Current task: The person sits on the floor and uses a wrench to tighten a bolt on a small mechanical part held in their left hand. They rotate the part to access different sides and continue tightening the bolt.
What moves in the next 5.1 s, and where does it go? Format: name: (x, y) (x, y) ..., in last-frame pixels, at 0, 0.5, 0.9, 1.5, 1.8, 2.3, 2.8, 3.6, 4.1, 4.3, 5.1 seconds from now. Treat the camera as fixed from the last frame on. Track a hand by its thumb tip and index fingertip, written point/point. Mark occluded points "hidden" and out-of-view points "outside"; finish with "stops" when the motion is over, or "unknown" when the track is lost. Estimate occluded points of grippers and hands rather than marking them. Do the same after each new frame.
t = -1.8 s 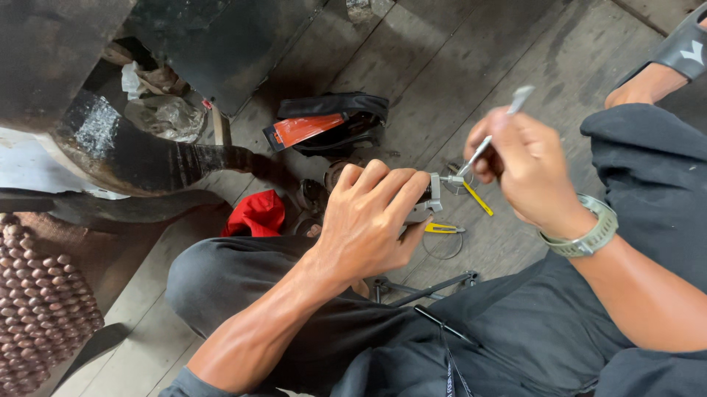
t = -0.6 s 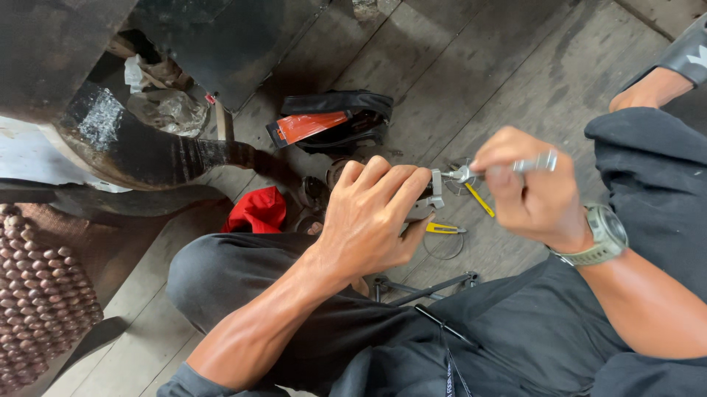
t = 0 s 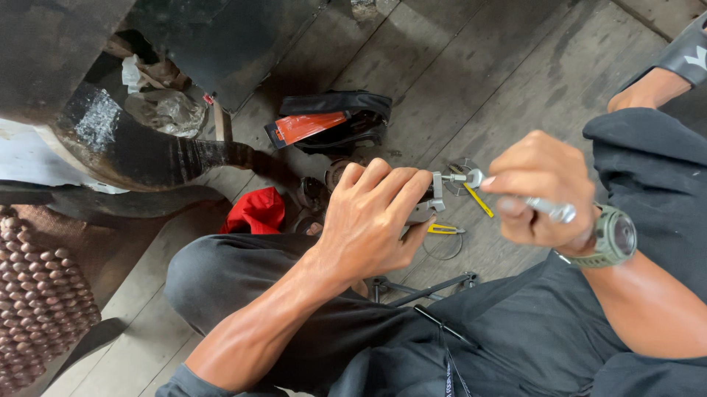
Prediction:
silver combination wrench: (519, 198) (489, 217) (501, 142) (508, 201) (483, 214) (493, 139) (476, 189) (511, 189) (483, 210) (476, 210) (514, 187)
right hand: (509, 200)/(486, 184) (473, 226)/(467, 194) (501, 129)/(481, 153) (500, 204)/(480, 186) (470, 221)/(462, 192) (496, 120)/(475, 152) (462, 192)/(465, 166) (502, 192)/(481, 176) (469, 219)/(461, 190) (464, 221)/(456, 191) (503, 186)/(478, 178)

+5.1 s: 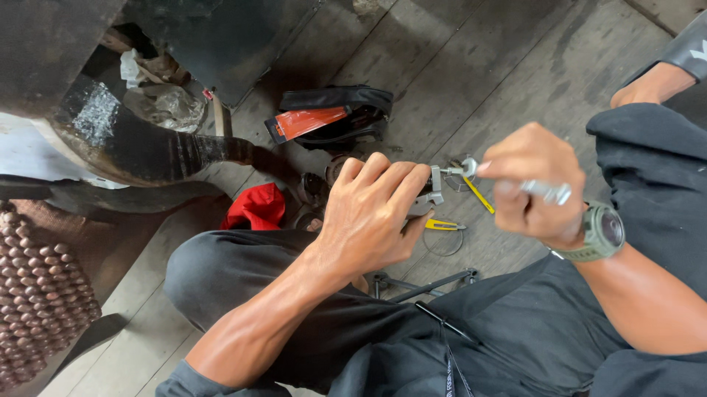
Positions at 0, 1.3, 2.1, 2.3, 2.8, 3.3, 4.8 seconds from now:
silver combination wrench: (516, 182) (529, 162) (494, 179) (501, 145) (517, 126) (517, 159) (528, 225)
metal mechanical part with spring: (420, 191) (420, 190) (420, 190) (420, 191) (418, 182) (454, 166) (481, 245)
left hand: (419, 211)/(423, 175) (421, 209)/(422, 176) (418, 208)/(421, 176) (417, 208)/(421, 176) (427, 200)/(422, 161) (435, 193)/(455, 148) (500, 325)/(480, 218)
right hand: (505, 181)/(480, 174) (526, 158)/(502, 155) (484, 175)/(468, 169) (500, 137)/(477, 150) (514, 107)/(503, 151) (449, 196)/(493, 184) (526, 235)/(519, 215)

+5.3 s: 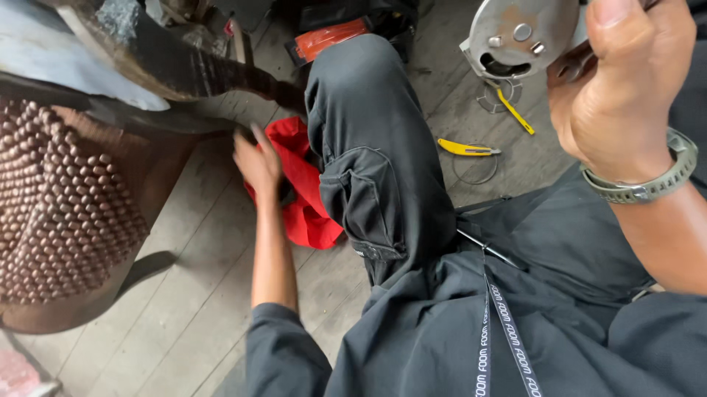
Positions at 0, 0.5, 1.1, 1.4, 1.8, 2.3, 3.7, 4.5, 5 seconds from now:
silver combination wrench: hidden hidden (568, 4) outside (585, 17) (529, 34) (590, 7) outside outside
metal mechanical part with spring: (528, 33) (531, 41) (502, 36) outside (419, 44) (439, 58) (441, 53) (438, 60) (439, 52)
left hand: (257, 129)/(240, 129) (198, 110)/(186, 89) (531, 119)/outside (456, 31)/outside (435, 77)/(430, 5) (445, 92)/(456, 30) (443, 81)/(459, 21) (439, 88)/(460, 36) (437, 79)/(454, 25)
right hand: outside (605, 6)/outside outside/(593, 26) outside outside/(546, 7) (507, 35)/(513, 22) outside/(546, 4) outside outside

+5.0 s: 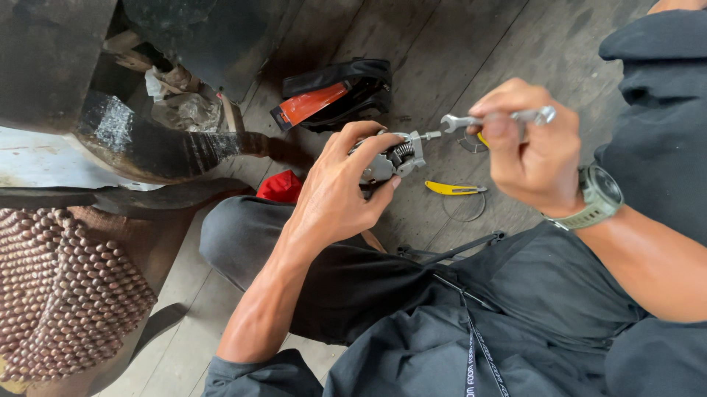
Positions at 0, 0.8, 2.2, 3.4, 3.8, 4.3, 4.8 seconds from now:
silver combination wrench: (497, 119) (457, 166) (508, 136) (500, 149) (475, 164) (484, 101) (478, 158)
metal mechanical part with spring: (389, 160) (388, 163) (393, 167) (395, 169) (397, 169) (398, 171) (393, 166)
left hand: (391, 181)/(398, 139) (400, 181)/(398, 141) (396, 190)/(403, 147) (398, 191)/(404, 150) (401, 191)/(404, 150) (399, 194)/(407, 156) (397, 189)/(400, 149)
right hand: (493, 112)/(479, 113) (431, 173)/(444, 152) (483, 140)/(474, 131) (480, 149)/(466, 144) (452, 165)/(449, 152) (488, 81)/(471, 102) (459, 164)/(457, 147)

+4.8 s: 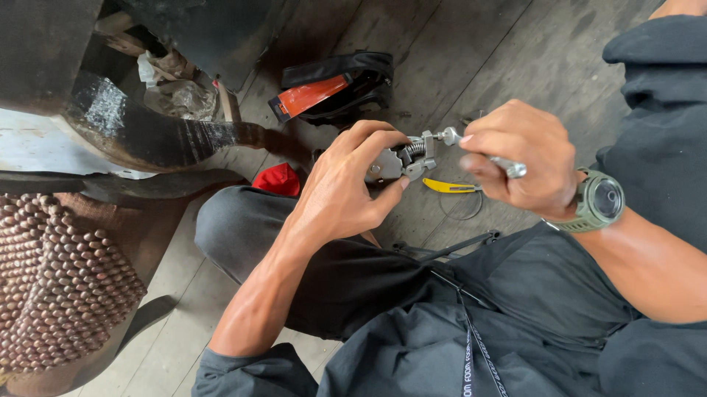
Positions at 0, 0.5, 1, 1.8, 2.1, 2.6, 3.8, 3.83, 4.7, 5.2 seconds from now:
silver combination wrench: (486, 156) (482, 108) (508, 132) (500, 124) (498, 95) (494, 162) (490, 167) (489, 166) (511, 158) (491, 163)
left hand: (401, 185)/(406, 144) (402, 186)/(413, 151) (404, 182)/(417, 126) (408, 185)/(425, 136) (412, 187)/(428, 141) (410, 182)/(423, 131) stops
right hand: (467, 160)/(465, 143) (487, 77)/(474, 112) (502, 131)/(490, 123) (493, 114)/(469, 130) (508, 68)/(478, 104) (473, 169)/(468, 146) (467, 175)/(466, 149) (465, 175)/(465, 148) (489, 163)/(477, 145) (469, 168)/(463, 148)

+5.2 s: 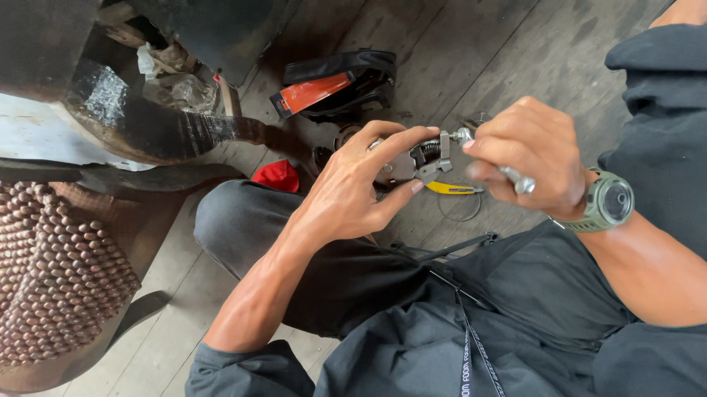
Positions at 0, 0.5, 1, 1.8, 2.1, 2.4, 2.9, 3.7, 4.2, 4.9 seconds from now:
silver combination wrench: (496, 163) (502, 100) (503, 160) (535, 119) (503, 152) (496, 101) (541, 104) (508, 140) (498, 134) (526, 136)
right hand: (475, 168)/(469, 148) (505, 75)/(486, 112) (484, 164)/(477, 142) (522, 115)/(509, 115) (481, 153)/(475, 142) (486, 86)/(477, 109) (526, 105)/(512, 102) (496, 137)/(482, 131) (486, 141)/(477, 118) (511, 137)/(497, 128)

